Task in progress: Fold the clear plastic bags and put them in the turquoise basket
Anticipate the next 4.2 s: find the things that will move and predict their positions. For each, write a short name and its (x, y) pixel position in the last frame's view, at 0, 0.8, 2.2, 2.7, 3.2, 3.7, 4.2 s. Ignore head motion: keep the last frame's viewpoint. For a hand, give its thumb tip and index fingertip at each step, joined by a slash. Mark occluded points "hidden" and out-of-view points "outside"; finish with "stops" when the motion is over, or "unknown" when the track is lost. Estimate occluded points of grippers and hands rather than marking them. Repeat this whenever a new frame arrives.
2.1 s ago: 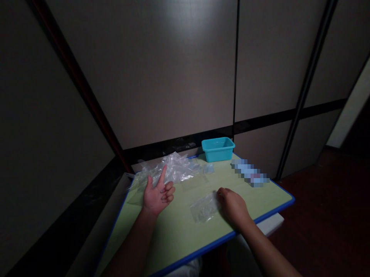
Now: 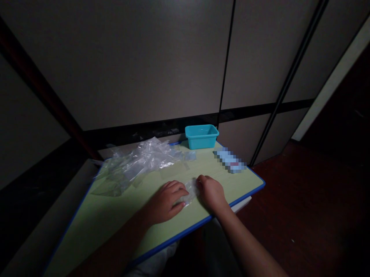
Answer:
small clear plastic bag: (187, 193) (189, 192) (189, 193) (187, 193) (187, 193) (186, 194) (182, 199)
left hand: (185, 206)/(192, 198) (185, 206)/(192, 200) (184, 207)/(190, 199) (181, 200)/(186, 195) (183, 207)/(190, 199) (183, 208)/(187, 203) (182, 210)/(184, 203)
right hand: (199, 182)/(199, 184) (198, 184)/(198, 179) (190, 185)/(198, 169) (191, 179)/(195, 168) (190, 179)/(194, 166) (187, 180)/(191, 165) (182, 188)/(186, 168)

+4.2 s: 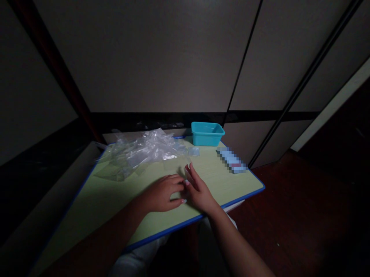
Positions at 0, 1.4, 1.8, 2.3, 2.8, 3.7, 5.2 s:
small clear plastic bag: (184, 192) (176, 187) (176, 190) (180, 193) (180, 190) (182, 191) (185, 191)
left hand: (183, 202)/(186, 195) (170, 178)/(173, 178) (170, 176)/(174, 176) (181, 191)/(191, 177) (178, 184)/(186, 174) (175, 183)/(173, 185) (186, 204)/(194, 185)
right hand: (186, 182)/(191, 163) (180, 202)/(173, 179) (178, 209)/(175, 184) (180, 224)/(178, 192) (181, 224)/(180, 191) (187, 215)/(187, 196) (182, 224)/(180, 201)

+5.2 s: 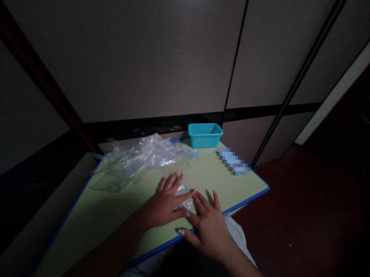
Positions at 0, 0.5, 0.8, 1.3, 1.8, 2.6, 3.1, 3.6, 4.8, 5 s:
left hand: (187, 213)/(194, 191) (187, 211)/(192, 189) (182, 204)/(189, 185) (174, 192)/(185, 183) (174, 193)/(183, 184) (179, 197)/(187, 192) (176, 191)/(183, 183) stops
right hand: (182, 236)/(180, 210) (181, 238)/(180, 209) (181, 240)/(179, 206) (181, 239)/(180, 206) (174, 233)/(176, 194) (176, 243)/(175, 202) (174, 242)/(174, 203) (177, 246)/(176, 206) unknown

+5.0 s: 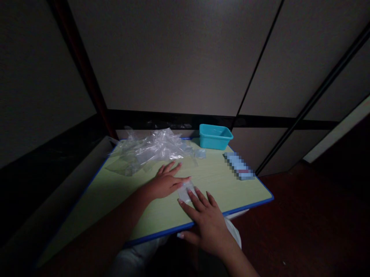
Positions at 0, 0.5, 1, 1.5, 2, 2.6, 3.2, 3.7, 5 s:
small clear plastic bag: (186, 192) (185, 193) (187, 192) (188, 191) hidden hidden (187, 192) (186, 192) (186, 182)
left hand: (181, 184)/(189, 178) (180, 183)/(189, 174) (183, 201)/(192, 179) (183, 201)/(190, 174) unknown

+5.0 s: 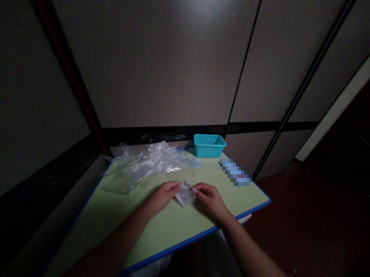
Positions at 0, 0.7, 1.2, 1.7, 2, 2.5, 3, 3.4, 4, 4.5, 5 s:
left hand: (185, 186)/(186, 190) (184, 184)/(186, 187) (183, 184)/(186, 186) (179, 181)/(181, 184) (182, 182)/(184, 185) (183, 184)/(187, 187) (185, 186)/(187, 189) (186, 189)/(186, 192) stops
right hand: (193, 190)/(192, 192) (194, 188)/(194, 183) (189, 187)/(192, 190) (189, 188)/(190, 190) (190, 187)/(190, 190) (190, 186)/(191, 189) (191, 186)/(191, 190) (193, 186)/(195, 190) (184, 186)/(190, 187) (182, 188)/(189, 189) (191, 179)/(194, 181)

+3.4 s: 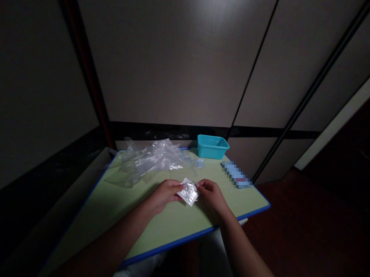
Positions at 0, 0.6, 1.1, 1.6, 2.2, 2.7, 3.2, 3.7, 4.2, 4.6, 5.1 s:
small clear plastic bag: (188, 192) (188, 192) (188, 194) (192, 187) (235, 183) (264, 194) (257, 173) (246, 164) (217, 193) (217, 197) (218, 199)
turquoise plastic basket: (213, 147) (213, 147) (213, 147) (213, 147) (213, 147) (212, 145) (210, 145) (221, 171) (214, 182) (209, 189) (213, 189)
left hand: (189, 187)/(189, 189) (189, 187)/(188, 191) (189, 190)/(188, 193) (188, 188)/(188, 190) (197, 166)/(195, 170) (204, 140)/(200, 140) (205, 137)/(201, 137) (201, 165)/(205, 151) (194, 181)/(190, 159) (187, 184)/(186, 165) (210, 177)/(214, 175)
right hand: (195, 185)/(197, 189) (187, 184)/(192, 185) (185, 186)/(191, 187) (194, 177)/(197, 180) (242, 174)/(241, 178) (272, 186)/(269, 190) (262, 166)/(261, 169) (244, 156)/(245, 158) (214, 186)/(213, 183) (211, 192)/(211, 189) (209, 192)/(210, 186)

